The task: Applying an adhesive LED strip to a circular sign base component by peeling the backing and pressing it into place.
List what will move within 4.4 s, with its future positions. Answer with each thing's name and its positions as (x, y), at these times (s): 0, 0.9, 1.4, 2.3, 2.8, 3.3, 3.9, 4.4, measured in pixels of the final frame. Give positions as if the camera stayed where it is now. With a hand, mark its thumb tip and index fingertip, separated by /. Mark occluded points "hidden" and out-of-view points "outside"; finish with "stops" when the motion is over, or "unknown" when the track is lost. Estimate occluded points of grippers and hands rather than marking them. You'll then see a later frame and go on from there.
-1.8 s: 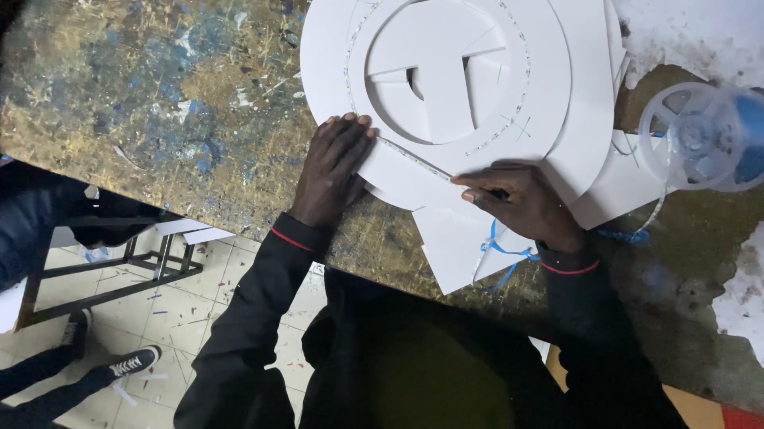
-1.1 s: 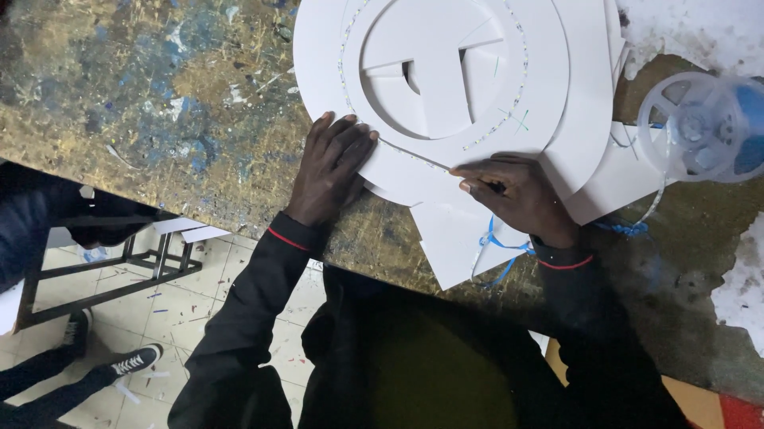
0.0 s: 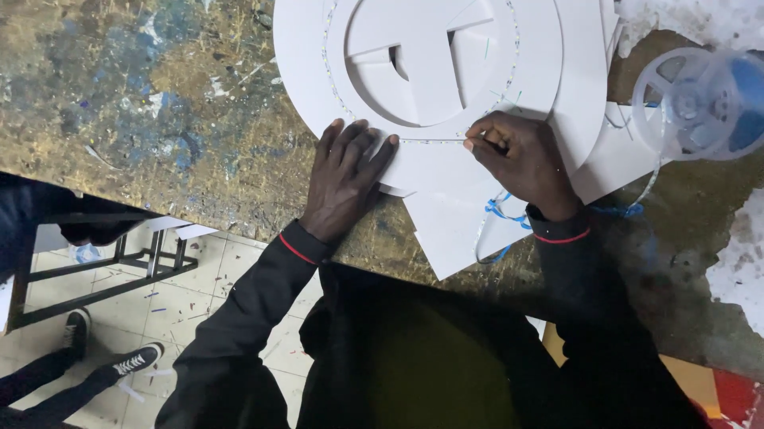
white ring-shaped sign base: (442, 131) (437, 128) (429, 118) (425, 114) (434, 111) (419, 107) stops
white LED strip: (430, 141) (459, 139) (500, 140) (441, 139) (450, 141) (422, 148) (436, 150) (442, 147)
blue adhesive backing ribbon: (506, 216) (514, 214) (629, 158) (610, 210) stops
left hand: (386, 173)/(403, 139) (433, 188)/(454, 144) (385, 179)/(407, 132) (415, 181)/(412, 134) (427, 180)/(419, 132) (393, 172)/(390, 127) (412, 171)/(414, 137) (420, 171)/(424, 147)
right hand: (478, 140)/(469, 136) (474, 138)/(470, 135) (650, 138)/(651, 139) (468, 140)/(468, 128) (475, 155)/(478, 147) (454, 170)/(462, 163) (463, 168)/(459, 167) (456, 143)/(471, 147)

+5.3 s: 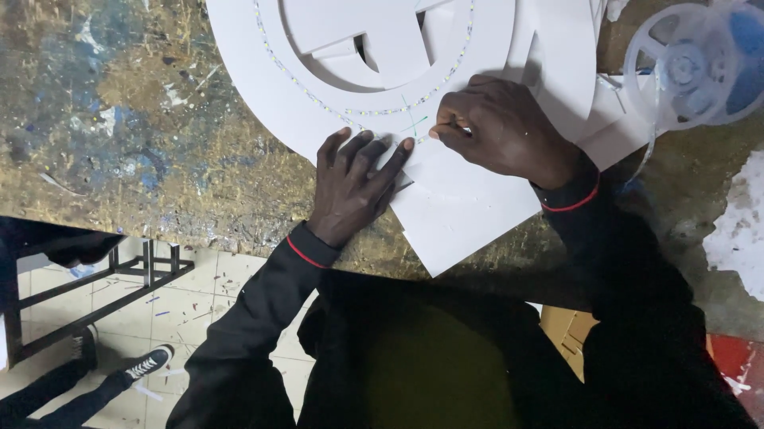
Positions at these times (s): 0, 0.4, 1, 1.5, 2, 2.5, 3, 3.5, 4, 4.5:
white ring-shaped sign base: (394, 98) (396, 101) (410, 123) (410, 114) (413, 114) (414, 115) (385, 115) (424, 124) (417, 123) (426, 125)
white LED strip: (423, 137) (429, 134) (390, 166) (397, 157) (397, 157) (399, 147) (355, 148) (329, 155) (337, 154) (337, 162)
blue adhesive backing ribbon: (628, 188) (628, 188) (628, 188) (628, 188) (613, 197) (599, 205) (562, 212) stops
left hand: (397, 166)/(409, 142) (414, 166)/(417, 140) (349, 187)/(353, 165) (380, 185)/(382, 163) (381, 185)/(385, 162) (316, 159)/(303, 139) (301, 163)/(285, 129) (294, 117)/(298, 109) (305, 134)/(302, 99) (317, 141)/(312, 120)
right hand: (435, 129)/(455, 130) (432, 131)/(452, 130) (428, 170)/(432, 170) (426, 155)/(434, 159) (427, 151)/(437, 158) (544, 159)/(547, 172) (390, 154)/(395, 134) (344, 178)/(350, 181) (367, 180)/(354, 160) (361, 180)/(344, 170)

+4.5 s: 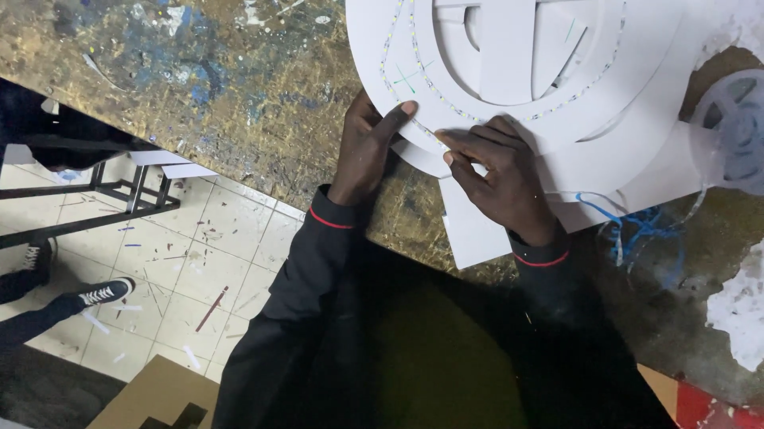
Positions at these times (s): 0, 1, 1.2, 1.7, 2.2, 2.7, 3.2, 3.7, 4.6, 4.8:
white ring-shaped sign base: (531, 113) (541, 115) (544, 119) (548, 125) (550, 126) (548, 125) (550, 128) (553, 134) (558, 137) (559, 140)
white LED strip: (425, 126) (437, 127) (435, 126) (441, 127) (441, 125) (434, 116) (443, 125) (440, 125) (443, 129) (443, 131)
left hand: (413, 99)/(407, 78) (416, 102)/(407, 76) (418, 101)/(410, 64) (424, 110)/(413, 70) (430, 105)/(408, 70) (411, 77)/(398, 40) (426, 97)/(413, 69) (423, 87)/(419, 61) (419, 77)/(421, 51) (413, 61)/(419, 35)
right hand: (445, 150)/(433, 136) (460, 148)/(448, 138) (465, 146)/(450, 138) (463, 147)/(453, 135) (463, 142)/(450, 134) (467, 151)/(456, 142) (469, 153)/(457, 139) (471, 157)/(454, 147) (470, 169)/(455, 154) (469, 175)/(452, 158)

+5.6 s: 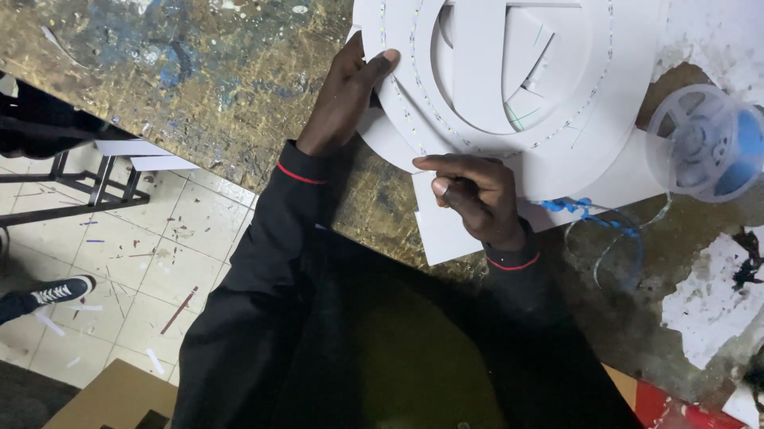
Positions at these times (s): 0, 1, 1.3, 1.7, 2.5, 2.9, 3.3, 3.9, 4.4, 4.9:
white ring-shaped sign base: (531, 138) (527, 144) (529, 142) (533, 142) (535, 142) (525, 121) (525, 113) (528, 114) stops
white LED strip: (409, 125) (422, 134) (426, 132) (432, 137) (434, 134) (426, 121) (421, 108) (428, 113) stops
left hand: (393, 52)/(405, 21) (409, 93)/(401, 66) (411, 87)/(405, 49) (417, 108)/(404, 87) (431, 117)/(396, 61) (414, 90)/(367, 31) (408, 72)/(370, 9) (425, 98)/(374, 35) (419, 88)/(389, 31) (420, 85)/(388, 30)
right hand: (433, 183)/(418, 163) (448, 168)/(436, 149) (453, 171)/(445, 151) (459, 169)/(446, 149) (464, 163)/(443, 145) (456, 154)/(437, 132) (453, 143)/(429, 118) (454, 140)/(431, 119) stops

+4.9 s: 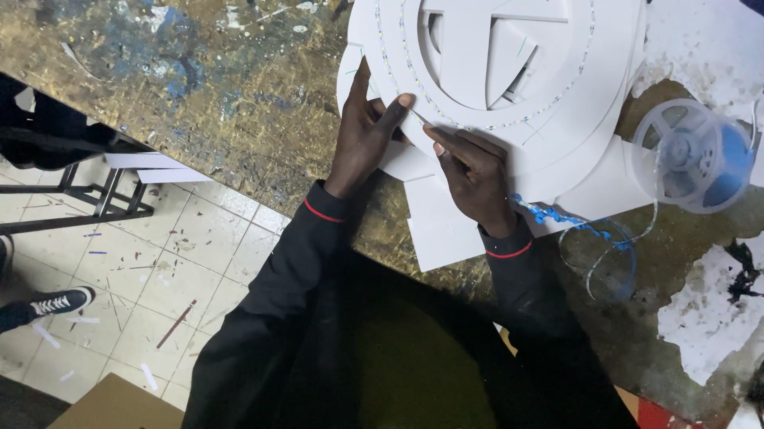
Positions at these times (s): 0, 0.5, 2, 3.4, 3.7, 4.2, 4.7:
white ring-shaped sign base: (516, 119) (515, 122) (527, 122) (544, 152) stops
left hand: (409, 95)/(380, 46) (413, 102)/(379, 50) (413, 87)/(368, 19) (422, 97)/(393, 30) (420, 91)/(402, 27) (421, 99)/(396, 34) (421, 101)/(396, 35)
right hand: (440, 145)/(425, 126) (443, 147)/(422, 131) (447, 158)/(430, 136) (437, 158)/(422, 134) (429, 159)/(415, 132) (437, 162)/(424, 135) (440, 165)/(422, 139)

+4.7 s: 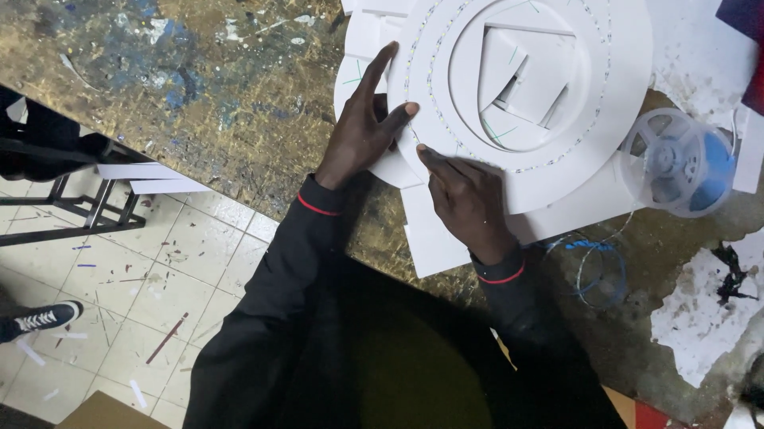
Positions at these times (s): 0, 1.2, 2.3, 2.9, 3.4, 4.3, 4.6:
white ring-shaped sign base: (537, 161) (524, 139) stops
white LED strip: (415, 132) (403, 114) (402, 111) (408, 124) (414, 130) (422, 135) (417, 129)
left hand: (418, 109)/(392, 46) (393, 89)/(385, 68) (396, 92)/(382, 68) (399, 103)/(368, 66) (410, 109)/(383, 52) (418, 117)/(364, 58) (410, 102)/(360, 36)
right hand: (436, 171)/(419, 145) (421, 118)/(419, 115) (423, 147)/(403, 122) (422, 153)/(409, 137) (442, 166)/(423, 137) (448, 164)/(424, 139) (449, 165)/(430, 136)

